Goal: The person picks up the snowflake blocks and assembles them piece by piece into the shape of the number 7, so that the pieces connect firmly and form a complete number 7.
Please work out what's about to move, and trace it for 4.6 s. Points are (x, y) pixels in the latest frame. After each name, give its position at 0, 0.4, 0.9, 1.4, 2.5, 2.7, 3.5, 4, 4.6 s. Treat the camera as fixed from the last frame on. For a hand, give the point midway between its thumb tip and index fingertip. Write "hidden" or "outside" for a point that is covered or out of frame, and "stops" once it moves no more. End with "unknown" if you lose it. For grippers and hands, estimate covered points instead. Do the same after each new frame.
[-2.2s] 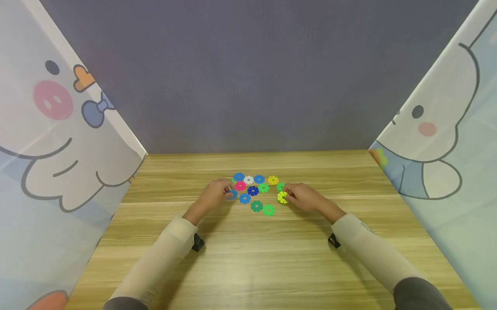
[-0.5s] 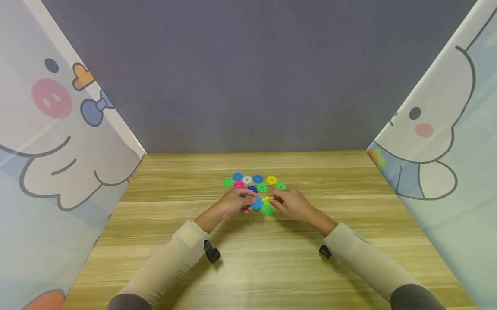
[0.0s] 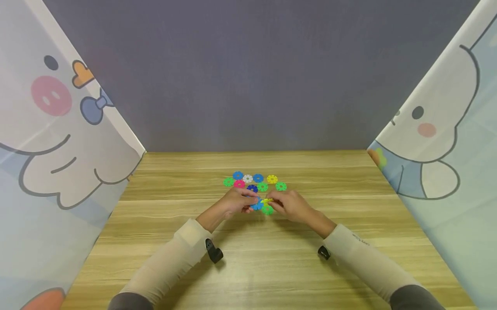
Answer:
light green snowflake block: (268, 209) (268, 209) (268, 209) (268, 209) (268, 209) (266, 209) (269, 207) (271, 204) (272, 198)

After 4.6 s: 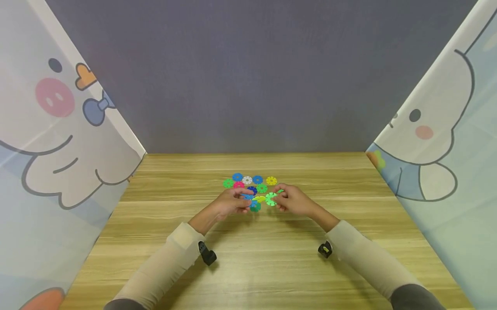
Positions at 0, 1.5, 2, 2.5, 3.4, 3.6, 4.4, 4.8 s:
right hand: (272, 200) (269, 203) (271, 199) (277, 190) (281, 188) (281, 189) (282, 188) (283, 194)

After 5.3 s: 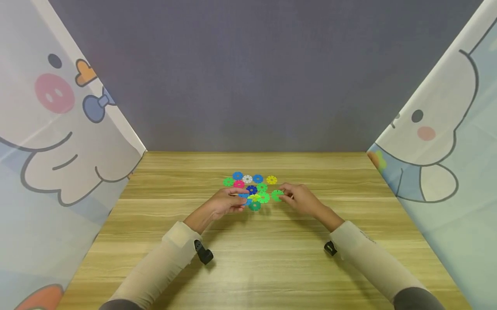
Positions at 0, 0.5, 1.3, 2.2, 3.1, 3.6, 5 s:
yellow snowflake block: (254, 197) (255, 197) (257, 198) (257, 198) (252, 199) (250, 199) (229, 194)
light green snowflake block: (263, 198) (264, 198) (266, 198) (267, 199) (260, 200) (258, 200) (237, 194)
light green snowflake block: (277, 195) (275, 196) (273, 196) (275, 197) (268, 197) (265, 197) (246, 192)
left hand: (246, 199) (246, 200) (249, 201) (250, 200) (259, 203) (257, 203) (236, 196)
right hand: (278, 197) (277, 200) (276, 199) (275, 201) (267, 201) (264, 202) (254, 206)

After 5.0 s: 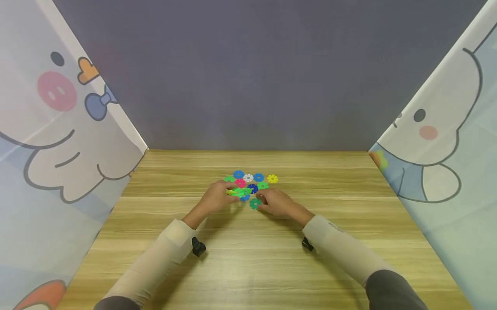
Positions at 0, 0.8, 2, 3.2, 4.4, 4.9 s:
yellow snowflake block: (231, 193) (234, 193) (236, 194) (241, 197) (253, 213) (252, 222)
light green snowflake block: (238, 193) (242, 194) (245, 195) (250, 198) (259, 206) (257, 213)
light green snowflake block: (247, 191) (250, 192) (254, 193) (258, 197) (265, 199) (261, 205)
dark green snowflake block: (255, 203) (260, 206) (263, 195) (265, 198) (270, 195) (265, 199)
left hand: (238, 195) (240, 196) (243, 197) (248, 201) (256, 202) (257, 202)
right hand: (256, 205) (260, 209) (265, 194) (265, 197) (267, 191) (260, 195)

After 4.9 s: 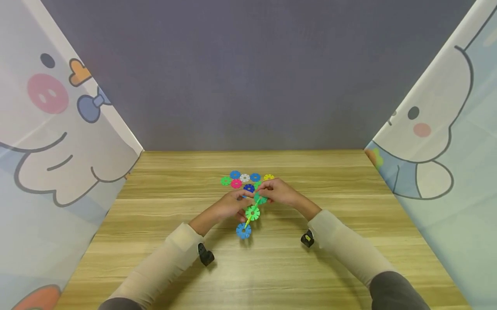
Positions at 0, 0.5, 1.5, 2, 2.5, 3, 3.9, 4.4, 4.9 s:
dark green snowflake block: (261, 199) (258, 201) (250, 197) (251, 196) (251, 197) (253, 196) (255, 193) (254, 191) (251, 191)
yellow snowflake block: (269, 177) (269, 177) (269, 177) (268, 178) (268, 178) (271, 180) (267, 188) (264, 191) (260, 191)
right hand: (256, 195) (254, 196) (273, 179) (269, 177) (269, 177) (272, 179) (267, 194) (265, 196) (261, 197)

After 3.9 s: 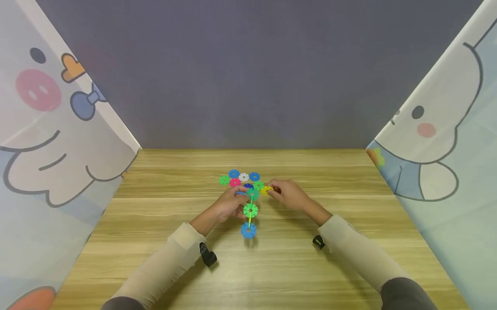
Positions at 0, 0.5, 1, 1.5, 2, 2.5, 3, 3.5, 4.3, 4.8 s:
dark green snowflake block: (254, 194) (253, 192) (250, 192) (250, 192) (248, 192) (242, 191) stops
yellow snowflake block: (266, 189) (263, 192) (259, 192) (258, 192) (256, 192) stops
right hand: (267, 195) (264, 197) (260, 197) (259, 197) (256, 197) (259, 193) (262, 184) (259, 186) stops

